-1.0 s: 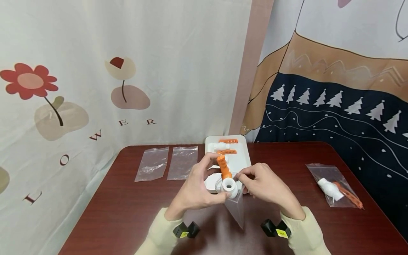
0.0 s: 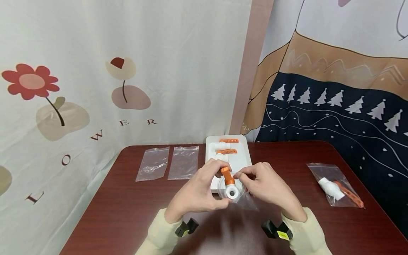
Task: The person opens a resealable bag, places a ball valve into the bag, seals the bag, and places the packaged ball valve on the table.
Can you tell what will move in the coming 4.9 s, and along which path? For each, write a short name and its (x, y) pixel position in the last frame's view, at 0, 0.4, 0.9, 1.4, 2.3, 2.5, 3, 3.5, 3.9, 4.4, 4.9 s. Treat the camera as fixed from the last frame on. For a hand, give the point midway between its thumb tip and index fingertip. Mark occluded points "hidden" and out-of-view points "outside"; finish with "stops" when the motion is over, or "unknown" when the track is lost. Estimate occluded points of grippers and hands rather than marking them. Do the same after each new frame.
white ball valve with orange handle: (231, 188) (232, 189) (234, 190) (237, 194) (225, 199) (221, 194) (221, 191) (233, 200) (235, 198) (239, 193) (232, 192)
clear resealable bag: (240, 195) (241, 196) (241, 195) (235, 191) (227, 191) (223, 187) (222, 184) (228, 193) (233, 190) (235, 186) (232, 184)
left hand: (225, 186) (226, 186) (226, 187) (223, 181) (211, 176) (207, 173) (204, 169) (203, 173) (205, 181) (210, 180) (211, 171)
right hand: (231, 178) (229, 181) (229, 179) (230, 176) (231, 183) (232, 187) (229, 194) (234, 184) (237, 180) (242, 175) (245, 172)

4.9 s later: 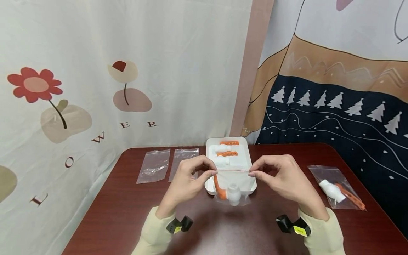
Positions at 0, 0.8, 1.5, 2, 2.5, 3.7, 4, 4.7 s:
left hand: (211, 173) (213, 172) (217, 169) (223, 178) stops
right hand: (245, 174) (246, 171) (243, 170) (228, 179) stops

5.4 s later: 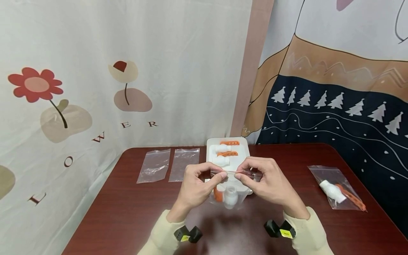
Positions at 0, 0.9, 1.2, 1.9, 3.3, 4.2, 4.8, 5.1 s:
white ball valve with orange handle: (229, 197) (227, 196) (225, 194) (225, 195) (224, 198) (219, 193) (218, 191) (225, 189)
clear resealable bag: (230, 189) (228, 187) (227, 186) (227, 186) (226, 189) (222, 183) (220, 181) (226, 178)
left hand: (221, 175) (217, 173) (215, 172) (217, 171) (218, 171) (208, 165) (206, 161) (206, 159)
right hand: (231, 177) (236, 176) (238, 175) (241, 173) (232, 177) (241, 171) (222, 177) (223, 173)

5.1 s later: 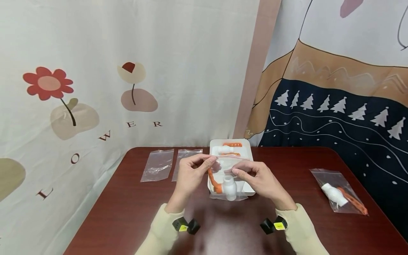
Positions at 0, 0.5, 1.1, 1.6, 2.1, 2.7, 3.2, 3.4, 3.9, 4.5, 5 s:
white ball valve with orange handle: (228, 188) (245, 188) (272, 183) (293, 187) (302, 200) stops
clear resealable bag: (229, 178) (242, 176) (271, 172) (292, 177) (300, 190) stops
left hand: (211, 159) (215, 164) (217, 188) (216, 193) (216, 192) (216, 192) (216, 192) (216, 192) (216, 192) (216, 191) (209, 178)
right hand: (227, 173) (241, 166) (268, 162) (290, 168) (297, 180) (304, 181) (303, 172) (295, 170) (264, 175) (245, 189) (243, 193)

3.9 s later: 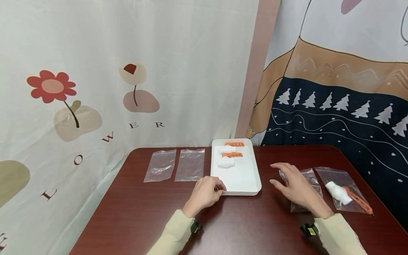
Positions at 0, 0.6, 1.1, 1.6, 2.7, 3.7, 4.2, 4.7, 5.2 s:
clear resealable bag: (190, 165) (190, 165) (190, 165) (191, 165) (192, 171) (193, 179) stops
left hand: (219, 192) (218, 190) (211, 178) (200, 166) (198, 177) (189, 168) (185, 167) (182, 163) (183, 168)
right hand: (266, 174) (248, 188) (246, 193) stops

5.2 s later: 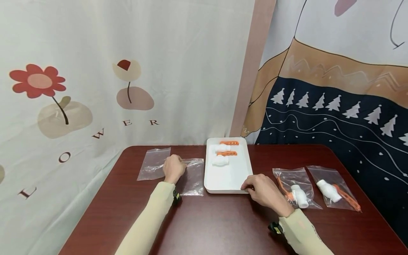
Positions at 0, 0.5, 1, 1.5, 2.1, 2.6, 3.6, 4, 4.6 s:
clear resealable bag: (190, 177) (191, 175) (191, 173) (189, 172) (195, 170) (217, 180) (221, 188) (223, 188) (228, 189)
left hand: (177, 166) (181, 158) (182, 155) (182, 154) (193, 154) (211, 161) (223, 171) (221, 166) (225, 179)
right hand: (239, 190) (239, 190) (240, 190) (239, 190) (236, 173) (232, 162) (228, 176) (229, 179) (225, 180)

